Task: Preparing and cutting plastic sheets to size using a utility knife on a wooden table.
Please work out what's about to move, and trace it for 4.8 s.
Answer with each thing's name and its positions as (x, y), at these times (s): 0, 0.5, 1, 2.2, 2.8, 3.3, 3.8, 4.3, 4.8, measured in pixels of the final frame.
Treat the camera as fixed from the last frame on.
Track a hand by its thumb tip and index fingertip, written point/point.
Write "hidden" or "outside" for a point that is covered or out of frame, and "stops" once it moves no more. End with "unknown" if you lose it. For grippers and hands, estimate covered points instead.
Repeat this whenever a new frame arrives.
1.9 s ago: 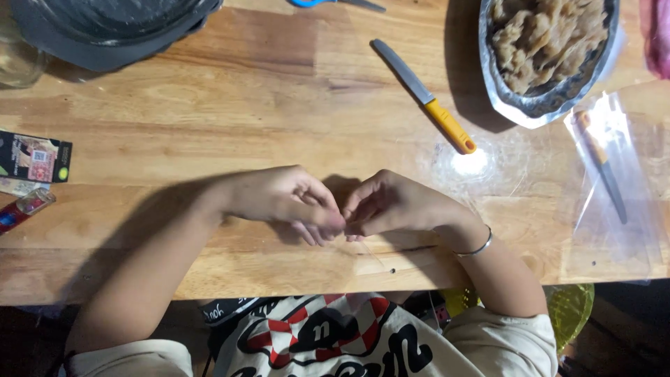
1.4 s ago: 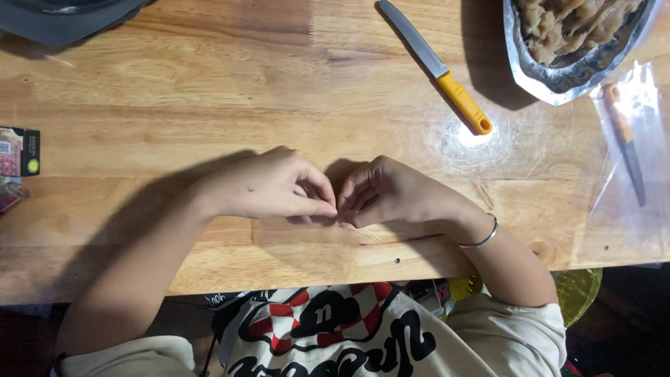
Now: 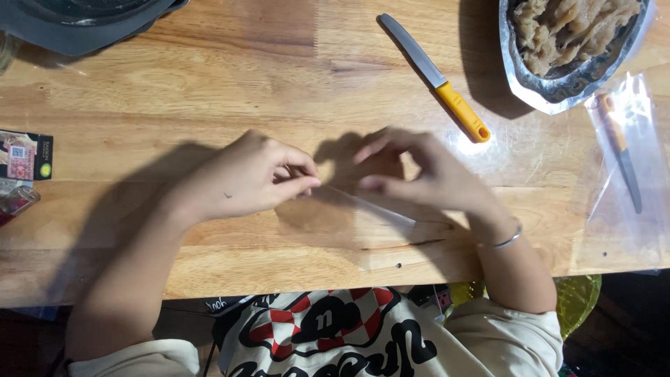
yellow-handled knife: (437, 81) (437, 81) (437, 81) (437, 81) (474, 177) (453, 280) (443, 237) (445, 216) (454, 220)
clear plastic sheet: (345, 213) (350, 222) (336, 210) (349, 185) (391, 180) (383, 181) (396, 182) stops
left hand: (302, 192)/(311, 194) (322, 198)/(329, 202) (297, 181)/(304, 187) (315, 141)/(321, 136) (391, 110)/(411, 103) (380, 215)/(416, 195) (409, 228)/(426, 188) (419, 198)/(420, 137) (419, 204)/(419, 137)
right hand: (363, 192)/(356, 161) (331, 207)/(331, 200) (351, 196)/(349, 191) (441, 151)/(439, 148) (503, 228)/(504, 214) (499, 318)/(491, 298) (480, 280)/(483, 260) (456, 242)/(467, 224) (465, 247)/(471, 228)

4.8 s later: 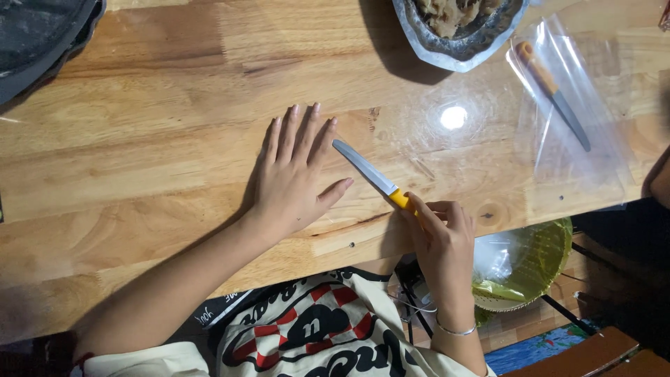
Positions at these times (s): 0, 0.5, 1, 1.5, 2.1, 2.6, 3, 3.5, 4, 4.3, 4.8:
yellow-handled knife: (389, 190) (396, 194) (404, 199) (380, 182) (397, 193) (370, 170) (384, 183) (358, 163) (366, 166) (342, 141) (380, 104)
left hand: (353, 181)/(336, 117) (353, 181)/(335, 116) (353, 181)/(335, 116) (353, 181)/(335, 116) (353, 181)/(334, 116) (353, 181)/(333, 116) (352, 182)/(333, 116) (352, 184)/(324, 116) stops
right hand: (410, 214)/(411, 195) (418, 220)/(418, 199) (426, 224)/(424, 204) (402, 209)/(399, 186) (423, 217)/(417, 196) (390, 191)/(388, 172) (405, 203)/(404, 183) (376, 183)/(379, 167) (384, 185)/(387, 169) (367, 162)/(368, 144) (397, 132)/(404, 114)

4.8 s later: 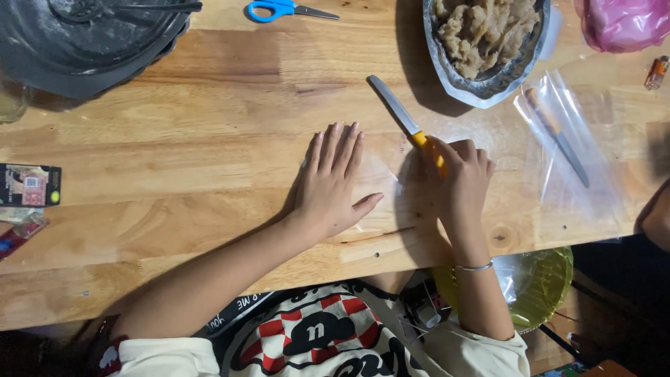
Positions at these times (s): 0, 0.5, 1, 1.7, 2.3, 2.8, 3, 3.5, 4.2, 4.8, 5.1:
clear plastic sheet: (358, 180) (355, 179) (376, 121) outside outside hidden hidden hidden hidden hidden hidden
clear plastic sheet: hidden hidden hidden hidden hidden hidden hidden hidden (347, 141) (350, 168) (345, 147)
left hand: (383, 198)/(362, 135) (383, 202)/(359, 133) (344, 123)/(336, 57) (299, 56)/(263, 10) (278, 40)/(272, 2) outside outside outside (309, 123)/(326, 111) (311, 171)/(329, 147) (300, 134)/(319, 121)
right hand: (424, 156)/(431, 140) (363, 173)/(377, 167) (387, 128)/(382, 120) (387, 7)/outside (366, 8)/outside (264, 99)/(257, 71) (267, 96)/(258, 82) (261, 103)/(253, 92) (407, 85)/(348, 108) (370, 171)/(364, 154) (364, 141)/(363, 128)

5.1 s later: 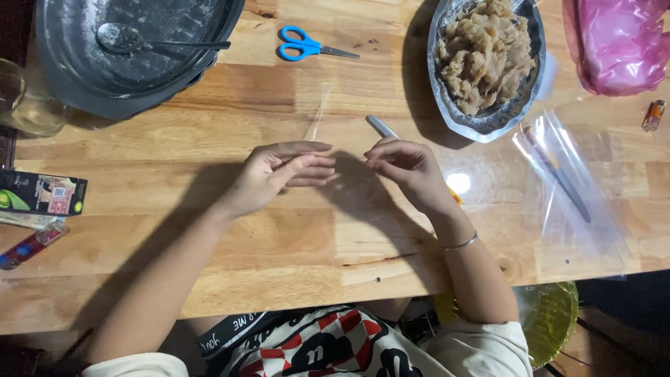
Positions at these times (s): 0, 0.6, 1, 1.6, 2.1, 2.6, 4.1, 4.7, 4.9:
clear plastic sheet: (351, 173) (334, 205) (352, 192) (343, 170) (343, 169) (342, 168) (316, 194) (307, 197) (310, 196)
left hand: (310, 159)/(328, 148) (314, 182)/(335, 164) (338, 197)/(342, 185) (311, 153)/(315, 146) (305, 150)/(307, 143) (303, 147)/(305, 140) (305, 167)/(307, 165) (305, 171)/(302, 174) (305, 171)/(300, 174)
right hand: (368, 168)/(368, 156) (346, 228)/(335, 221) (354, 177)/(355, 171) (383, 150)/(386, 133) (383, 146)/(383, 143) (385, 144)/(385, 144) (323, 211)/(329, 183) (293, 234)/(305, 180) (297, 250)/(308, 195)

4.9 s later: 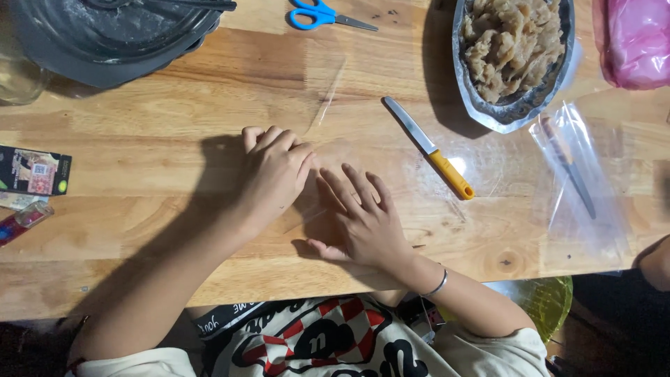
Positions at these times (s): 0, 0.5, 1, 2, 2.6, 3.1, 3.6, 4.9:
yellow-handled knife: (429, 149) (429, 149) (429, 149) (429, 149) (429, 149) (429, 149) (429, 149) (462, 195)
clear plastic sheet: (319, 183) (320, 190) (324, 187) (319, 187) (317, 195) (315, 192) (322, 207) (351, 182)
left hand: (314, 156)/(309, 159) (314, 158)/(307, 163) (315, 147)/(305, 119) (317, 252)/(316, 231) (310, 277)/(301, 236) (298, 273)/(300, 236) (288, 277)/(297, 240) (329, 160)/(325, 155)
right hand: (305, 241)/(318, 183) (318, 269)/(329, 217) (315, 270)/(330, 211) (329, 257)/(347, 206) (349, 234)/(377, 195) (322, 262)/(324, 228) (365, 235)/(374, 195) (469, 229)/(474, 219)

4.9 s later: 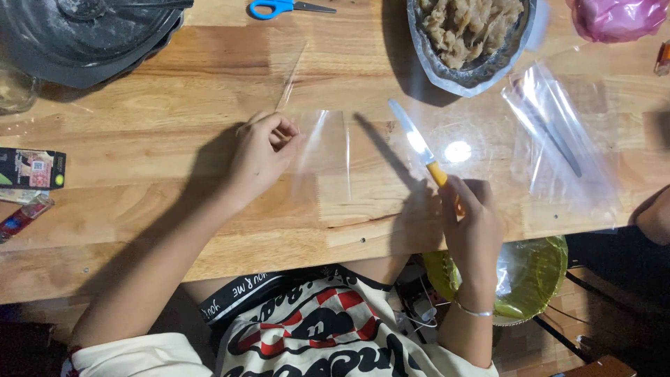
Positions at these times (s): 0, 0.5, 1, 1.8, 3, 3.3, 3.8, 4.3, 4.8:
yellow-handled knife: (429, 159) (348, 240) (357, 223) (371, 215) (380, 215) (365, 195) (369, 198) (361, 187) (358, 179)
left hand: (296, 138)/(292, 133) (299, 138)/(281, 122) (345, 167)/(348, 133) (356, 172)/(339, 120) (359, 178)/(338, 120) (360, 181)/(338, 122) (361, 182)/(338, 122) (363, 184)/(329, 122) (360, 183)/(329, 122)
right hand: (438, 192)/(443, 182) (375, 265)/(371, 248) (369, 258)/(375, 243) (384, 250)/(392, 230) (397, 247)/(402, 229) (383, 228)/(387, 212) (385, 232)/(391, 218) (379, 218)/(382, 205) (373, 208)/(377, 193)

